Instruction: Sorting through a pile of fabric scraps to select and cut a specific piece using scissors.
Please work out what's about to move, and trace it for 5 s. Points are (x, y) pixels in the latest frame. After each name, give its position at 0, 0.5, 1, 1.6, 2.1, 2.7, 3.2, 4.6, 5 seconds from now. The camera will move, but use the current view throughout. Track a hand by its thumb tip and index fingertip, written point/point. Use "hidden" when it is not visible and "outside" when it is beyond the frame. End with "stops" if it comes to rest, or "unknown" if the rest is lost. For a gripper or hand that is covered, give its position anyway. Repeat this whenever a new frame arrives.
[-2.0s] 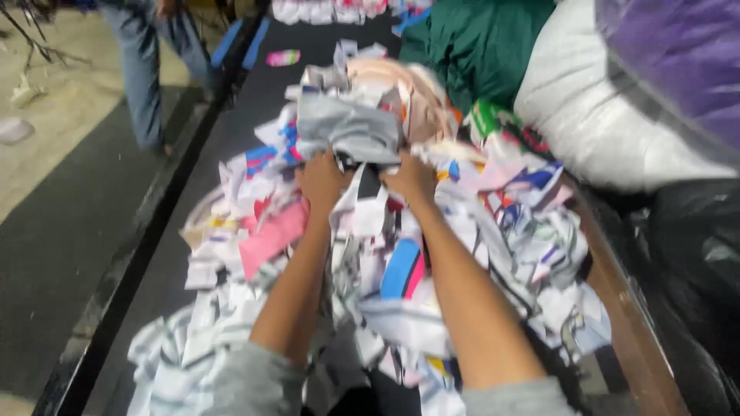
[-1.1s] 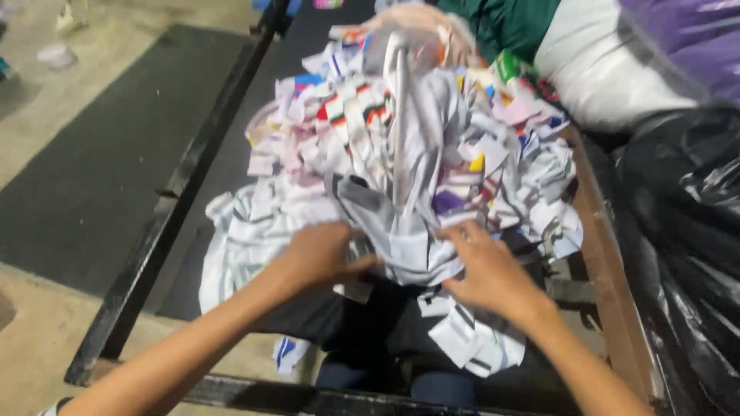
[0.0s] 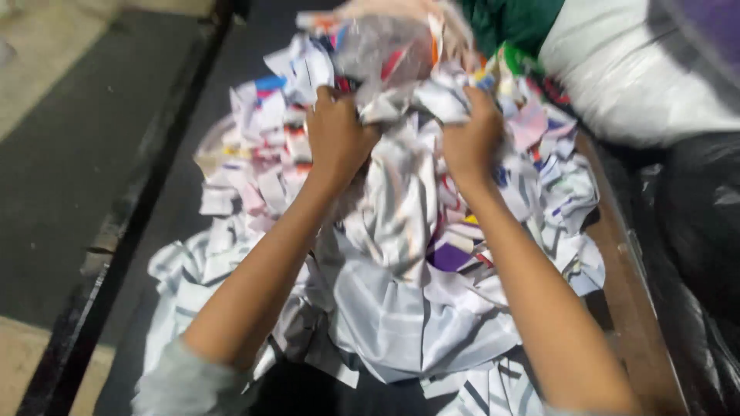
white fabric with orange and black stripes: (395, 173) (382, 270) (359, 396) (371, 325) (337, 263) (341, 263) (337, 263) (368, 210) (392, 254)
left hand: (373, 129)/(355, 111) (345, 325)/(371, 290) outside (400, 408)/(373, 327) (384, 292)/(365, 272) (375, 304)/(361, 293) (375, 299)/(362, 301) (337, 310)/(343, 252) (417, 355)/(412, 270)
right hand: (457, 110)/(460, 89) (425, 363)/(440, 302) outside outside (424, 328)/(436, 305) (430, 320)/(428, 312) (429, 323)/(423, 309) (489, 257)/(469, 226) (493, 281)/(485, 275)

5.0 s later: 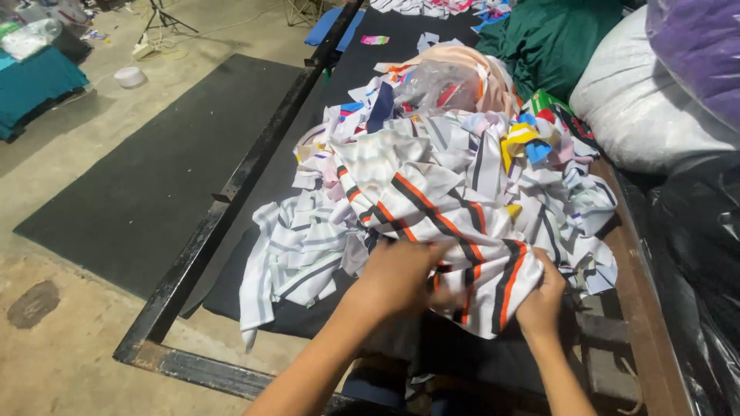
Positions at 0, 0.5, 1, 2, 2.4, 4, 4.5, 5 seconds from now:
white fabric with orange and black stripes: (439, 229) (448, 219) (460, 195) (493, 186) (495, 255) (479, 280) (444, 172) (447, 188)
left hand: (453, 296)/(454, 239) (481, 208)/(440, 167) (485, 191)/(463, 133) (451, 150)/(434, 129) (325, 197)/(350, 190) (291, 153)/(273, 189) (404, 167)/(391, 140) (501, 282)/(489, 237)
right hand: (519, 265)/(512, 257) (510, 261)/(516, 245) (489, 260)/(502, 247) (583, 253)/(569, 253) (670, 286)/(653, 272) (726, 203)/outside (502, 201)/(517, 176) (542, 253)/(534, 244)

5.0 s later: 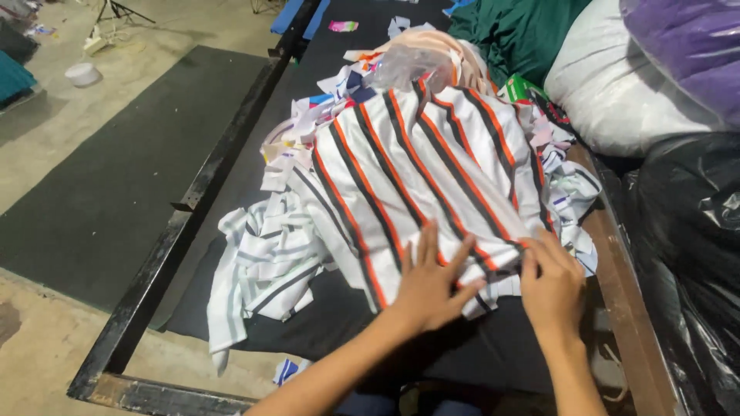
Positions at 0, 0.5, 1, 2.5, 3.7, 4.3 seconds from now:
white fabric with orange and black stripes: (425, 191) (441, 185) (443, 162) (434, 187) (434, 187) (431, 179)
large black tailor's scissors: (448, 305) (448, 305) (448, 305) (528, 356) (518, 354) (552, 296)
left hand: (486, 286)/(473, 237) (450, 292)/(433, 228) (428, 229)/(413, 190) (546, 378)/(522, 359) outside (404, 276)/(395, 238)
right hand: (527, 249)/(518, 241) (500, 273)/(509, 284) (455, 313)/(457, 303) (548, 407)/(516, 384) (504, 389)/(495, 400) (505, 343)/(496, 342)

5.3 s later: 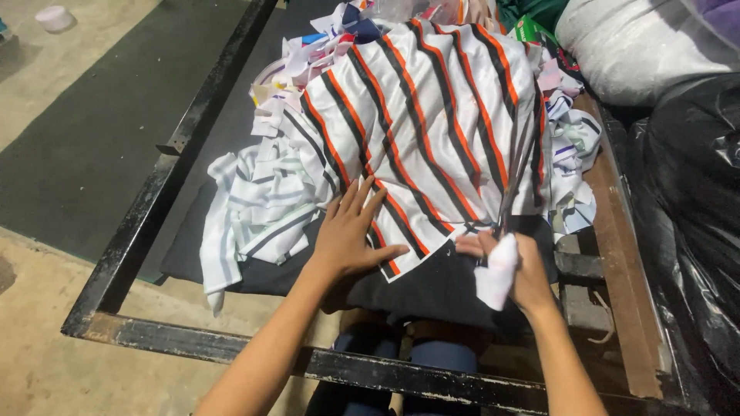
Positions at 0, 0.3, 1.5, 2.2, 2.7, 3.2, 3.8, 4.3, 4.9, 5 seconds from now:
white fabric with orange and black stripes: (428, 136) (425, 137) (419, 141) (422, 141) (419, 144) (416, 144) stops
large black tailor's scissors: (505, 214) (494, 273) (479, 321) (477, 321) (477, 320) (475, 314) (479, 314) (475, 313) stops
left hand: (407, 255)/(383, 194) (403, 267)/(389, 188) (412, 293)/(407, 270) (401, 277)/(405, 274) stops
right hand: (472, 230)/(471, 249) (502, 322)/(509, 341) (511, 356)/(539, 383) (508, 366)/(548, 388) (508, 367)/(553, 386) (505, 356)/(547, 372) (509, 354)/(551, 362) (505, 356)/(544, 372) (504, 353)/(539, 361) (506, 349)/(535, 359)

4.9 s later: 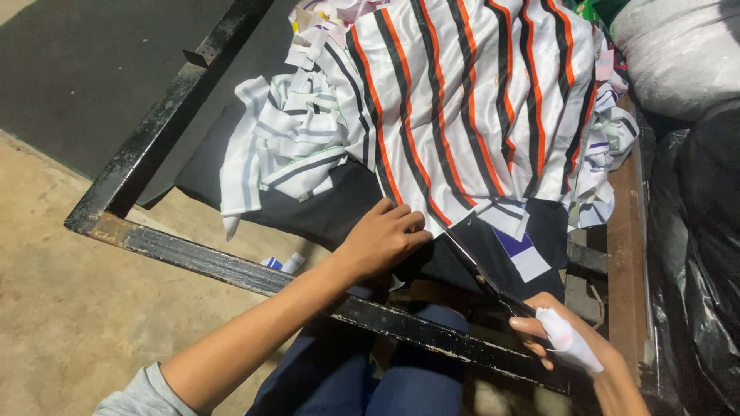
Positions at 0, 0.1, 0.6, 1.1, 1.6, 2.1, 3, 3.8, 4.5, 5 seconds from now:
large black tailor's scissors: (483, 280) (483, 279) (478, 275) (475, 277) (471, 270) (470, 271) (537, 286) (484, 164) (527, 294) (510, 295)
left hand: (423, 236)/(423, 237) (421, 239)/(422, 237) (422, 238)/(423, 237) (421, 236)/(423, 238) (421, 240)/(423, 240) (422, 241)/(421, 242) (421, 228)/(415, 197) (437, 243)/(422, 197) (460, 230)/(450, 194) (454, 242)/(460, 189)
right hand: (507, 323)/(537, 336) (509, 319)/(533, 333) (500, 318)/(533, 330) (493, 315)/(529, 329) (488, 307)/(519, 333) (487, 309)/(518, 330) (567, 348)/(558, 364) (460, 190)/(465, 219) (540, 352)/(566, 369) (544, 328)/(575, 360)

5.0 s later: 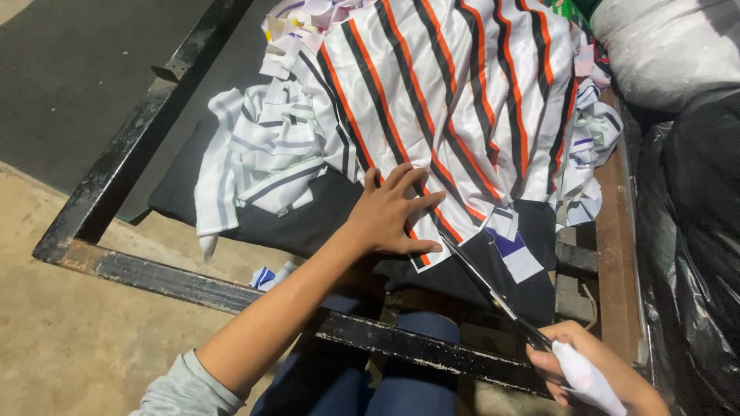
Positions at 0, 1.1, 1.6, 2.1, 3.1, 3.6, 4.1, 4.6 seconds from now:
large black tailor's scissors: (499, 300) (482, 284) (483, 285) (478, 282) (481, 285) (478, 283) (475, 280) (476, 277)
right hand: (534, 333)/(567, 365) (506, 333)/(534, 352) (512, 328)/(528, 353) (498, 331)/(533, 346) (502, 330)/(535, 340) (495, 326)/(532, 347) (493, 324)/(527, 340) (494, 320)/(526, 339)

